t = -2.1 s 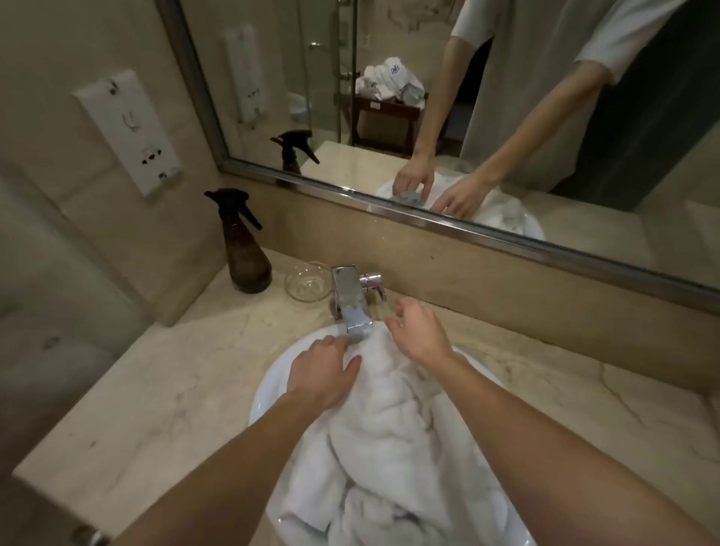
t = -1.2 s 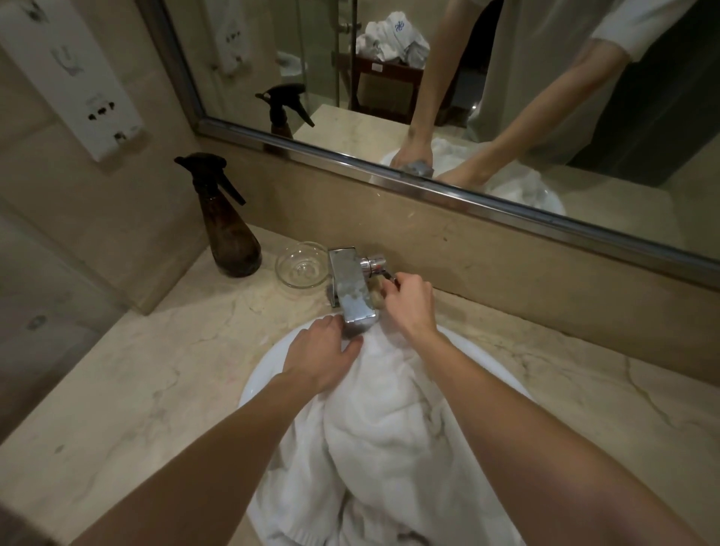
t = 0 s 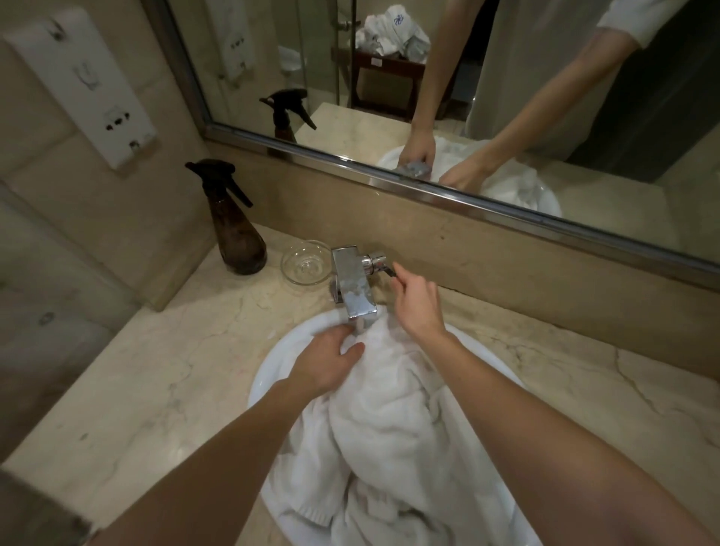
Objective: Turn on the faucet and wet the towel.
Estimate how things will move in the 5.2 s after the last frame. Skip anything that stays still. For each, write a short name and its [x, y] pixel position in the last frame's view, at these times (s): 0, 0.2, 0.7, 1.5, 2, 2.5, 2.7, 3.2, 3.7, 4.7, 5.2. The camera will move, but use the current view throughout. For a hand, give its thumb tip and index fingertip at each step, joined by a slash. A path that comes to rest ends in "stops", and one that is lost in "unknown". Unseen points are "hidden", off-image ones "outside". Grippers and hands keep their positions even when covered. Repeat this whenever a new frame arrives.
white towel: [385, 433] [384, 433] [384, 431] [381, 442] [383, 451] [389, 464] [384, 463] [384, 439] [387, 451] [380, 463] [412, 458]
left hand: [360, 341]/[358, 327] [360, 340]/[357, 326] [366, 342]/[362, 348] [362, 357]/[351, 343] [358, 351]/[357, 342] [388, 395]/[355, 363] [357, 369]/[343, 366] [370, 341]/[354, 335] [378, 365]/[357, 347] [333, 352]/[336, 377] [375, 384]/[356, 377]
right hand: [399, 279]/[396, 261] [412, 288]/[397, 268] [405, 285]/[400, 265] [370, 351]/[380, 334] [377, 351]/[382, 335] [414, 394]/[452, 363] [374, 393]/[403, 359] [369, 360]/[378, 341] [398, 353]/[401, 338] [393, 420]/[392, 381] [486, 386]/[504, 367]

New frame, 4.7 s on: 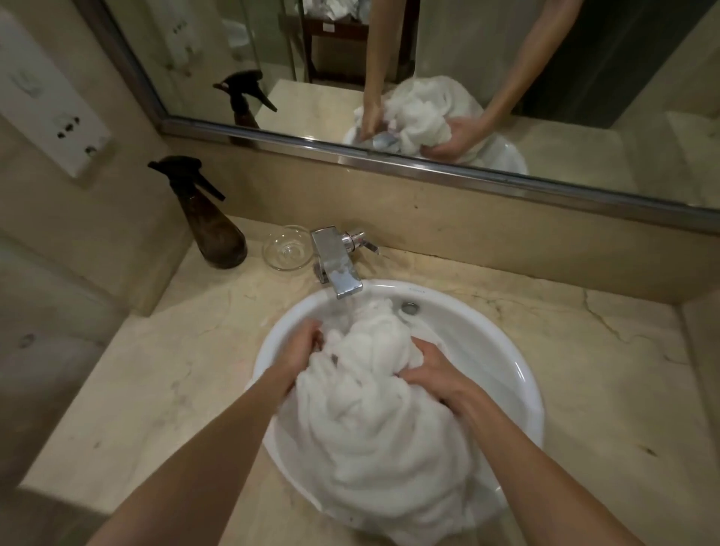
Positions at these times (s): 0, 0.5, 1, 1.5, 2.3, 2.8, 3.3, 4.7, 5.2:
white towel: [382, 422] [411, 413] [366, 404] [375, 394] [371, 412] [378, 394] [377, 417] [397, 413] [408, 411]
left hand: [326, 330]/[332, 352] [369, 353]/[351, 350] [326, 334]/[307, 337] [355, 336]/[341, 312] [346, 338]/[350, 317] [344, 319]/[344, 310] [342, 340]/[331, 323] [353, 361]/[348, 331] [384, 351]/[362, 307]
right hand: [389, 382]/[384, 348] [470, 340]/[485, 321] [338, 421]/[348, 352] [378, 385]/[377, 331] [358, 352]/[353, 334] [357, 325]/[354, 316] [375, 329]/[378, 314] [344, 334]/[351, 323] [383, 364]/[433, 328]

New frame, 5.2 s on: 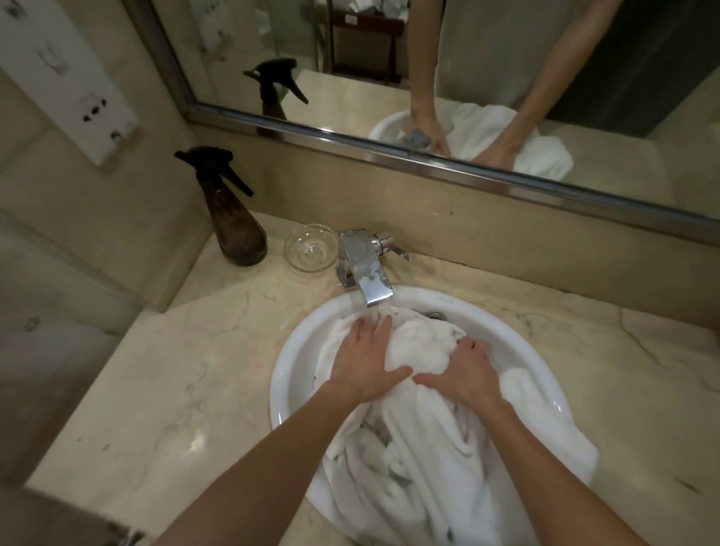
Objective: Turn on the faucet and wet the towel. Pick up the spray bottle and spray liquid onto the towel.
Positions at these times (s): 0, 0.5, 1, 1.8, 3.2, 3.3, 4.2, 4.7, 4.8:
white towel: [433, 428] [427, 423] [421, 407] [401, 411] [393, 396] [394, 396] [401, 379] stops
left hand: [410, 363]/[387, 314] [360, 379]/[344, 388] [414, 357]/[391, 308] [413, 346]/[384, 306] [369, 305]/[365, 293] [369, 304]/[365, 294] [224, 257]/[214, 246] [212, 250]/[193, 207] [211, 253]/[200, 213]
right hand: [408, 377]/[459, 340] [393, 375]/[400, 360] [401, 360]/[395, 330] [405, 368]/[424, 325] [367, 328]/[366, 298] [365, 325]/[363, 296] [223, 258]/[264, 211] [188, 228]/[221, 204] [192, 231]/[216, 205]

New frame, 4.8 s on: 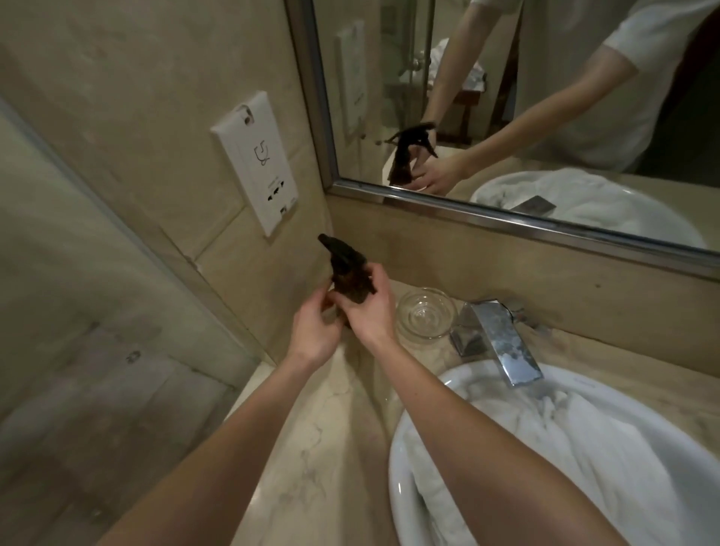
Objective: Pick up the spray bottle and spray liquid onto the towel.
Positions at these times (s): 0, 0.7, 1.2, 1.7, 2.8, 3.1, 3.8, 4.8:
white towel: [551, 464] [551, 464] [540, 535] [540, 525] [569, 544] outside outside outside
brown spray bottle with black trigger: [353, 286] [444, 397] outside outside outside outside outside outside
left hand: [340, 316]/[332, 276] [483, 455]/[457, 399] outside/[552, 477] [564, 538]/[547, 457] [608, 520]/[615, 471] [622, 544]/[614, 516] outside [601, 541]/[602, 495]
right hand: [328, 294]/[352, 270] [456, 371]/[459, 353] [648, 494]/[655, 443] outside outside outside outside outside

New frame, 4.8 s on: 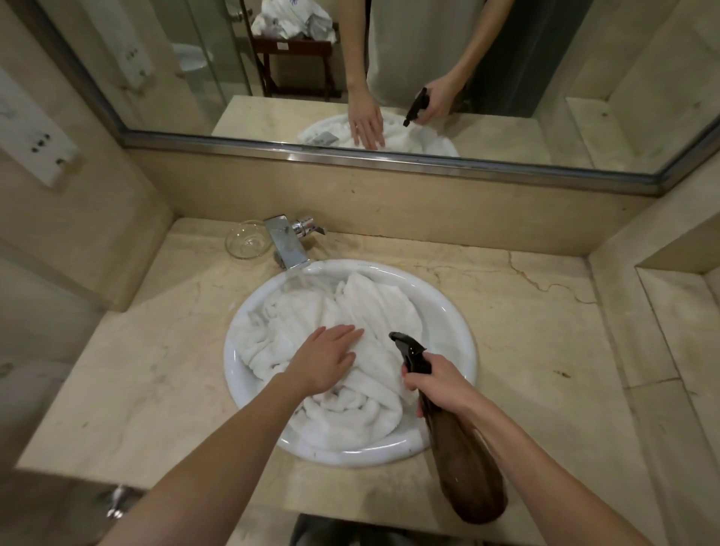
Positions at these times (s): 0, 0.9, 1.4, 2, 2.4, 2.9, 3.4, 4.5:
white towel: [330, 358] [331, 355] [328, 360] [337, 364] [346, 364] [341, 363] [338, 363] [320, 367]
brown spray bottle with black trigger: [456, 439] [461, 432] [463, 432] [484, 435] [489, 446] [499, 451] [485, 447] [444, 473]
left hand: [352, 350]/[359, 327] [319, 358]/[327, 334] [302, 344]/[302, 338] [284, 321]/[294, 312] [293, 328]/[307, 319] [349, 374]/[358, 322] [340, 384]/[335, 335] [331, 366]/[331, 338]
right hand: [407, 385]/[406, 380] [413, 386]/[402, 378] [416, 393]/[413, 385] [434, 397]/[423, 387] [441, 403]/[420, 391] [444, 407]/[431, 398] [434, 394]/[424, 387] [393, 411]/[382, 403]

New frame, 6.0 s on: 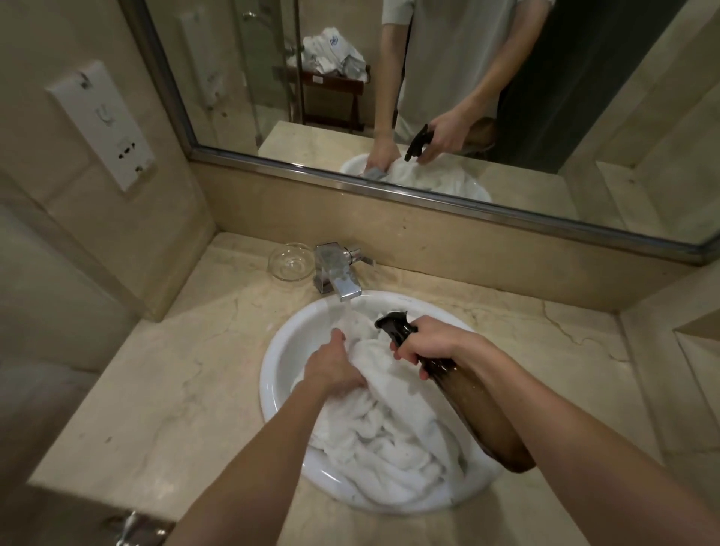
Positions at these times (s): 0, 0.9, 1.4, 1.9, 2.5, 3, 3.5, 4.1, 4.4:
white towel: [380, 411] [364, 412] [379, 411] [384, 415] [380, 412] [379, 415] [380, 406] [386, 392] [387, 392]
brown spray bottle with black trigger: [467, 400] [503, 389] [530, 415] [497, 413] [506, 411] [497, 414] [503, 419] [525, 434] [518, 458]
left hand: [371, 379]/[347, 345] [371, 342]/[357, 343] [355, 360]/[333, 328] [371, 353]/[334, 355] [352, 339]/[326, 335] [397, 366]/[367, 341] [401, 456]/[405, 373] [403, 443]/[401, 366] [402, 409]/[410, 371]
right hand: [410, 361]/[400, 356] [457, 351]/[429, 339] [475, 383]/[449, 375] [447, 382]/[429, 374] [456, 378]/[438, 369] [449, 382]/[429, 371] [456, 391]/[443, 385] [477, 411]/[466, 408] [471, 430]/[459, 420]

